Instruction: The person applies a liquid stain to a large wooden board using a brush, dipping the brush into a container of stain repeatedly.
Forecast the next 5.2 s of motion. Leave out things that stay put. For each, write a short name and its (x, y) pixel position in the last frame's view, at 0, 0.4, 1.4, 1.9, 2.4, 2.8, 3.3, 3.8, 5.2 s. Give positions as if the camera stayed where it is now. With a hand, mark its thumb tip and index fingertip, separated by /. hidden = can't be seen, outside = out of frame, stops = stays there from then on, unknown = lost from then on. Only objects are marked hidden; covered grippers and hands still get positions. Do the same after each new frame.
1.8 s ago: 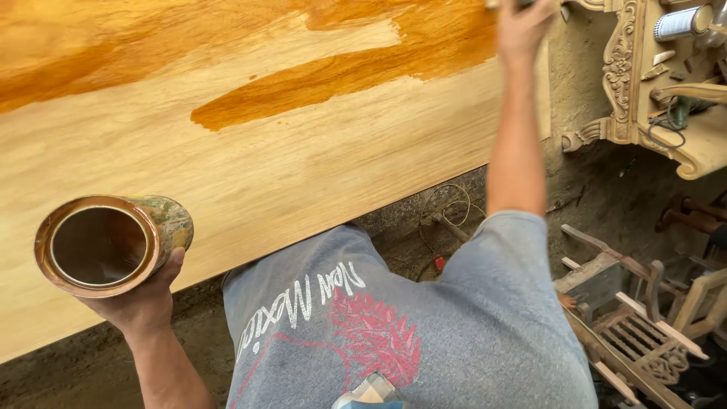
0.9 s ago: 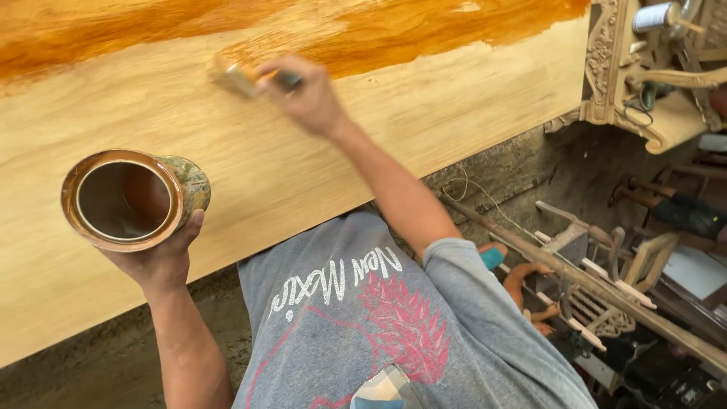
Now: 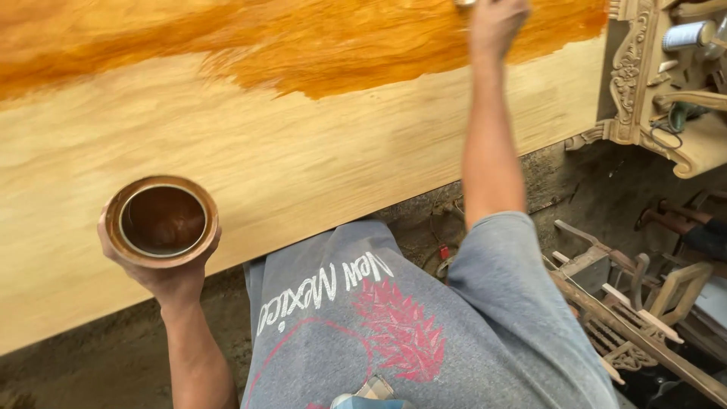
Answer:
open metal can of wood stain: (161, 223) (193, 208) (279, 186) (299, 171) (315, 165) (297, 174) (305, 174) (351, 166) (349, 194)
paintbrush with orange and black handle: (470, 3) (517, 34) hidden hidden hidden (594, 145) (569, 132) (541, 131) (419, 204)
left hand: (217, 227)/(106, 224) (249, 221)/(151, 209) (316, 209)/(254, 187) (336, 201)/(276, 164) (345, 197)/(302, 151) (327, 199)/(277, 158) (338, 203)/(285, 161) (367, 193)/(337, 146) (355, 217)/(331, 174)
right hand: outside/(469, 7) (506, 28)/(506, 34) (597, 65)/(591, 68) unknown

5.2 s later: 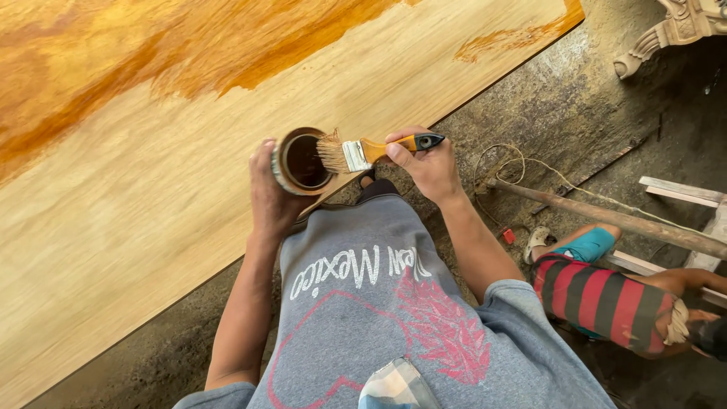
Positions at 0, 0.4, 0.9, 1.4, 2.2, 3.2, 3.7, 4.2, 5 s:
open metal can of wood stain: (304, 161) (238, 164) (194, 192) (172, 230) (180, 210) (237, 170) (246, 174) (229, 187) (220, 197)
paintbrush with orange and black handle: (375, 150) (432, 124) (316, 178) (285, 187) (409, 152) (490, 94) (512, 79) (423, 145) (526, 33)
left hand: (326, 186)/(271, 141) (279, 184)/(202, 154) (243, 206)/(166, 190) (223, 241)/(135, 239) (229, 226)/(147, 213) (287, 193)/(201, 178) (296, 196)/(210, 188) (282, 206)/(195, 203) (272, 217)/(185, 209)
right hand: (390, 148)/(389, 141) (443, 127)/(445, 122) (331, 184)/(334, 175) (288, 200)/(294, 192) (408, 160)/(413, 156) (510, 89)/(506, 96) (521, 81)/(523, 84) (428, 155)/(428, 147) (530, 26)/(532, 22)

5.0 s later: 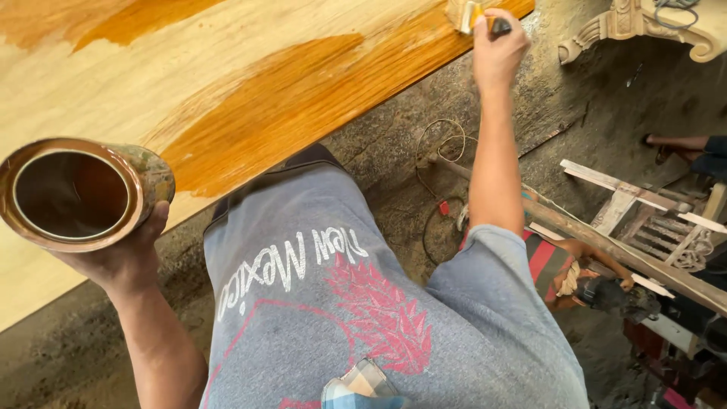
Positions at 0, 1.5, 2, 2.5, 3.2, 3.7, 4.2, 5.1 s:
open metal can of wood stain: (82, 192) (229, 120) (215, 146) (217, 163) (217, 135) (182, 184) (168, 199) (119, 207)
paintbrush with orange and black handle: (475, 17) outside outside outside (501, 0) hidden hidden (79, 229)
left hand: (164, 211)/(21, 212) (291, 156)/(200, 111) (282, 171)/(172, 142) (282, 183)/(179, 155) (283, 172)/(179, 131) (254, 197)/(144, 190) (241, 204)/(130, 206) (163, 230)/(44, 191)
right hand: (480, 11)/(482, 6) outside unknown

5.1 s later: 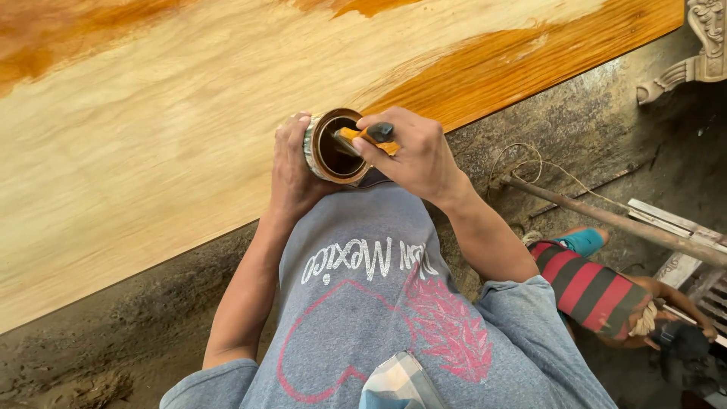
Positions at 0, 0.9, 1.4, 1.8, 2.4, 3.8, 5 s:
open metal can of wood stain: (338, 147) (333, 124) (302, 49) (231, 90) (164, 153) (243, 141) (314, 112)
paintbrush with orange and black handle: (362, 137) (423, 89) (545, 33) (342, 125) (422, 76) (501, 6) outside
left hand: (353, 177)/(306, 119) (359, 147)/(304, 106) (352, 84)/(264, 48) (284, 128)/(188, 84) (223, 175)/(129, 155) (294, 165)/(210, 141) (355, 146)/(290, 106)
right hand: (358, 142)/(365, 125) (446, 79)/(440, 77) (549, 33)/(550, 31) (355, 129)/(359, 123) (426, 82)/(427, 84) (513, 3)/(508, 13) outside

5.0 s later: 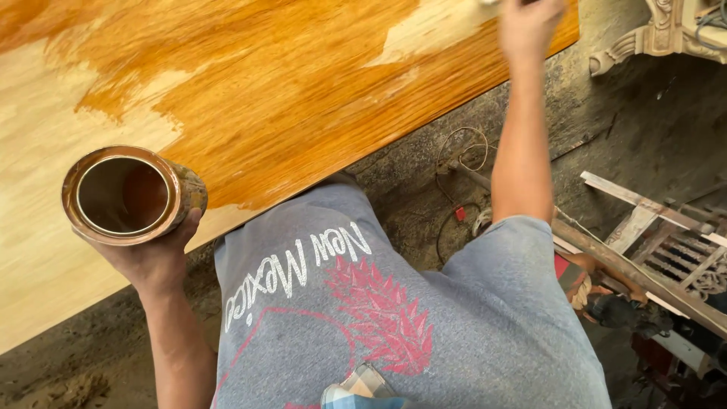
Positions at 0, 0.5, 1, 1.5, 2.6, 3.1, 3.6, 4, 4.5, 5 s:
open metal can of wood stain: (129, 195) (150, 185) (150, 198) (149, 186) (118, 206) (119, 213) (124, 187) (138, 182) (146, 184) (160, 177)
paintbrush with orange and black handle: (500, 2) (440, 12) (502, 32) (478, 44) (392, 54) (479, 43) (394, 107) (398, 126) (435, 123) (395, 148)
left hand: (198, 216)/(90, 199) (217, 202)/(113, 182) (217, 212)/(112, 196) (211, 207)/(109, 186) (192, 223)/(78, 211) (192, 228)/(77, 219) (194, 212)/(87, 193) (204, 207)/(100, 181) (215, 209)/(116, 180) (225, 207)/(121, 177)
right hand: outside (465, 3)/(466, 4) (528, 19)/(529, 24) (478, 45)/(477, 43) (417, 48)/(420, 43) (466, 60)/(464, 63) (411, 106)/(409, 102) (416, 120)/(415, 121) (436, 129)/(434, 124) (418, 143)/(417, 142)

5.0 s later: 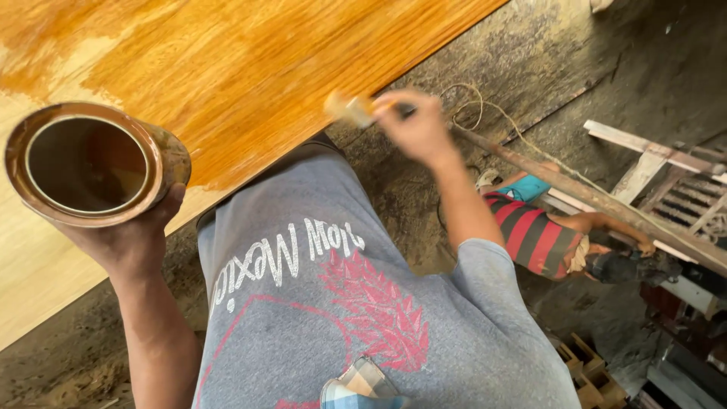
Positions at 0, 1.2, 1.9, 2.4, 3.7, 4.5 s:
open metal can of wood stain: (94, 164) (90, 347) (51, 308) (3, 282) outside outside
paintbrush with orange and black handle: (368, 110) (150, 119) (2, 359) outside outside outside
left hand: (181, 191)/(45, 167) (149, 331)/(58, 357) (110, 303)/outside (63, 282)/outside outside outside
right hand: (393, 102)/(392, 101) (156, 112)/(165, 106) (3, 359)/outside outside outside outside

